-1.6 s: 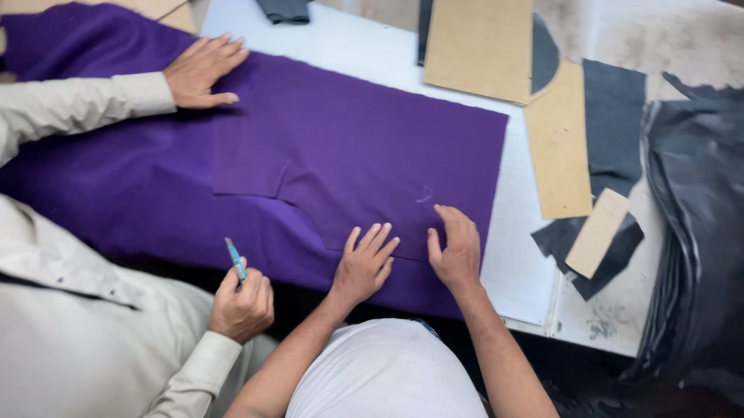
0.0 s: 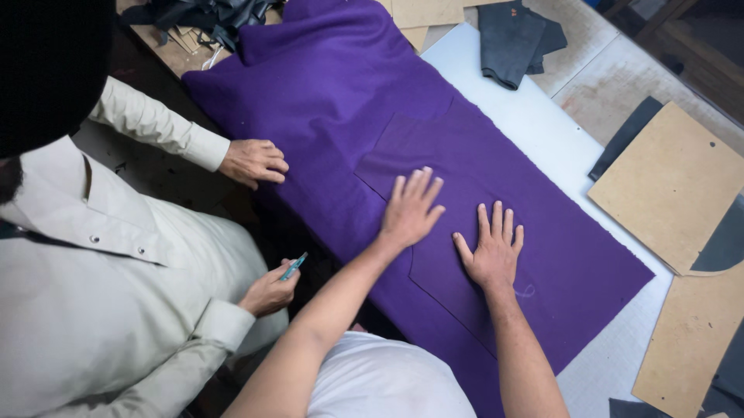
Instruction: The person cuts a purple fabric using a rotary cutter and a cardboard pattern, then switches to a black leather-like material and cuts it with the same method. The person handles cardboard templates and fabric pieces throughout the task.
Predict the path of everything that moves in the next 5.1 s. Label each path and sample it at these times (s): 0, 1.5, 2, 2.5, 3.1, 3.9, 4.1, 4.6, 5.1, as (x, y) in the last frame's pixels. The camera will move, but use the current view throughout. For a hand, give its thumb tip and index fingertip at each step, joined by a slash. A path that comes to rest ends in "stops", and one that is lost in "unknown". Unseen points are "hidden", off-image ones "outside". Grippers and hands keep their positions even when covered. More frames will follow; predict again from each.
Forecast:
large purple fabric sheet: (349, 163) (349, 163) (349, 163) (349, 163) (349, 163) (341, 209) (353, 216) (355, 155) (345, 152)
teal utility knife: (292, 268) (292, 268) (292, 268) (258, 346) (530, 375) outside outside (554, 398) (560, 401)
right hand: (456, 236)/(484, 206) (627, 278)/(652, 273) (567, 339)/(573, 328) (559, 374)/(564, 356) (515, 385)/(506, 360) outside (561, 398)/(556, 395) (514, 377)/(533, 384) (531, 376)/(539, 380)

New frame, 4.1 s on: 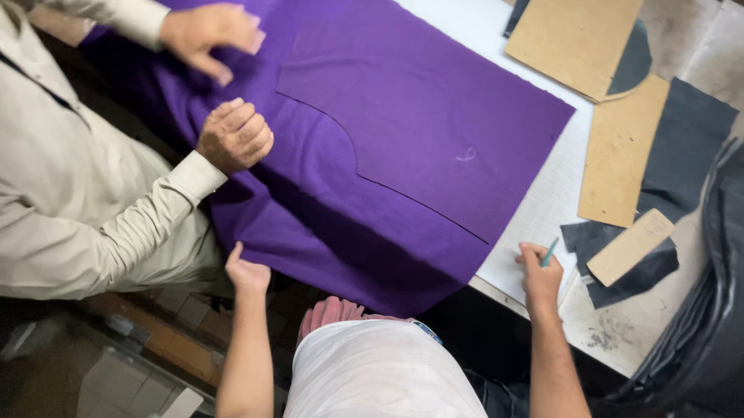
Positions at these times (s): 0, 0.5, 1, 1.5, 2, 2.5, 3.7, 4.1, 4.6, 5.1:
large purple fabric sheet: (296, 145) (269, 62) (262, 70) (268, 79) (274, 26) (296, 48) (296, 20) stops
purple cut fabric panel with chalk mark: (424, 110) (424, 110) (424, 110) (419, 105) (440, 119) (429, 129) (431, 142) stops
teal utility knife: (548, 254) (506, 249) (519, 266) (584, 153) (676, 192) (592, 185) (569, 165) (571, 165) (567, 155) (576, 161)
left hand: (234, 212)/(257, 201) (372, 120)/(376, 91) (371, 57)/(360, 16) (371, 0)/outside outside (372, 11)/outside (457, 77)/(469, 67) (463, 72)/(467, 64) (463, 74)/(470, 68) (407, 32)/(409, 26)
right hand: (525, 247)/(521, 248) (480, 241)/(499, 243) (496, 238)/(506, 242) (557, 121)/(560, 130) (632, 151)/(641, 153) (562, 150)/(589, 143) (552, 135)/(578, 119) (552, 132)/(565, 123) (553, 128)/(573, 105) (564, 133)/(583, 119)

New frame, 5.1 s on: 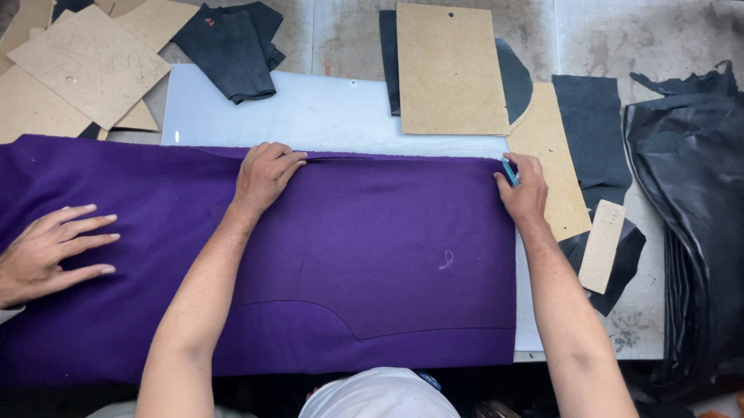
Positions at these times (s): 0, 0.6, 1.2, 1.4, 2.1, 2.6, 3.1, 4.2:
large purple fabric sheet: (174, 255) (174, 255) (255, 268) (266, 271) (237, 250) (242, 251) (214, 267) (214, 267)
purple cut fabric panel with chalk mark: (378, 244) (375, 240) (609, 78) (609, 78) (609, 78) (609, 78) (609, 78) (443, 213)
teal utility knife: (509, 172) (522, 156) (541, 178) (505, 169) (533, 151) (478, 173) (500, 238) (493, 272)
left hand: (303, 163)/(302, 156) (306, 184)/(300, 163) (247, 165)/(242, 151) (247, 156)/(242, 152) (223, 138)/(193, 133) (237, 134)/(215, 112) (361, 294)/(344, 253) (396, 221)/(392, 211)
right hand: (493, 174)/(503, 157) (494, 157)/(503, 155) (533, 174)/(527, 162) (484, 170)/(500, 150) (522, 140)/(532, 135) (475, 172)/(472, 158) (496, 239)/(494, 224) (469, 261)/(471, 246)

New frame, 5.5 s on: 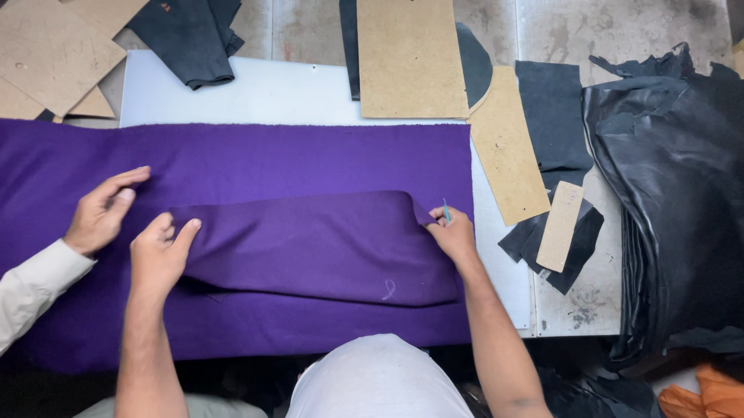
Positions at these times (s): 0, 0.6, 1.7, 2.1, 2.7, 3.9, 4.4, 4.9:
purple cut fabric panel with chalk mark: (320, 246) (343, 205) (345, 205) (342, 210) (331, 204) (340, 210) (360, 198) (345, 197)
teal utility knife: (446, 214) (490, 165) (490, 285) (488, 289) (484, 274) (460, 267) (461, 259) (409, 243)
left hand: (194, 223)/(177, 228) (233, 140)/(211, 126) (298, 279)/(282, 253) (333, 296)/(325, 286) (180, 246)/(174, 256) (198, 235)/(171, 223) (301, 186)/(286, 145) (300, 259)/(277, 224)
right hand: (422, 220)/(429, 219) (462, 160)/(469, 153) (467, 279)/(469, 286) (466, 286)/(466, 288) (462, 268)/(472, 271) (442, 263)/(444, 252) (439, 264)/(445, 254) (401, 227)/(389, 216)

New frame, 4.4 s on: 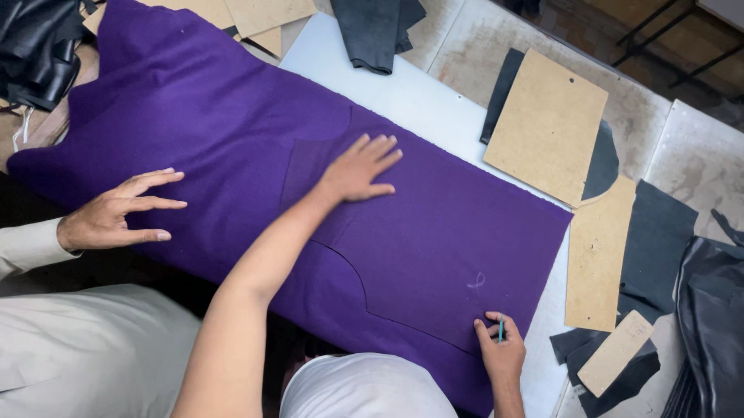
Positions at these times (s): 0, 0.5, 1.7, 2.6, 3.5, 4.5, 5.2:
purple cut fabric panel with chalk mark: (430, 226) (400, 217) stops
teal utility knife: (501, 331) (469, 293) (350, 247) (291, 194) (319, 101) (327, 141) (340, 146)
left hand: (398, 192)/(403, 151) (364, 255)/(361, 214) (327, 246)/(332, 235) (328, 252)/(314, 230) (334, 257)/(315, 235) (319, 159)/(294, 126) (322, 160)/(296, 127)
right hand: (477, 324)/(487, 318) (470, 274)/(460, 258) (356, 249)/(343, 241) (297, 214)/(278, 218) (324, 115)/(304, 125) (341, 147)/(328, 134) (367, 153)/(336, 143)

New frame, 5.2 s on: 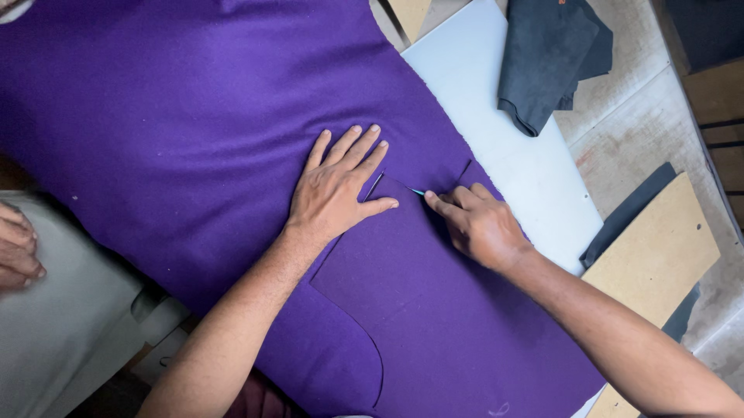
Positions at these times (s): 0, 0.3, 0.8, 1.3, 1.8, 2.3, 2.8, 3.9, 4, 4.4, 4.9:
teal utility knife: (425, 195) (440, 197) (461, 188) (484, 161) (515, 242) (338, 293) (353, 289) (393, 364) (393, 376) (372, 416) (381, 409)
left hand: (397, 204)/(382, 144) (395, 206)/(381, 144) (396, 208)/(383, 146) (395, 211)/(381, 149) (361, 251)/(375, 222) (306, 292)/(330, 253) (312, 279)/(337, 239) (350, 365)/(387, 314) (346, 361)/(381, 307) (344, 364)/(380, 306) outside/(390, 382)
right hand: (453, 219)/(425, 193) (473, 218)/(442, 196) (484, 196)/(462, 184) (501, 158)/(490, 159) (514, 250)/(513, 229) (349, 305)/(338, 289) (364, 303)/(352, 288) (395, 371)/(390, 357) (393, 384)/(389, 368) outside/(373, 410) outside/(387, 409)

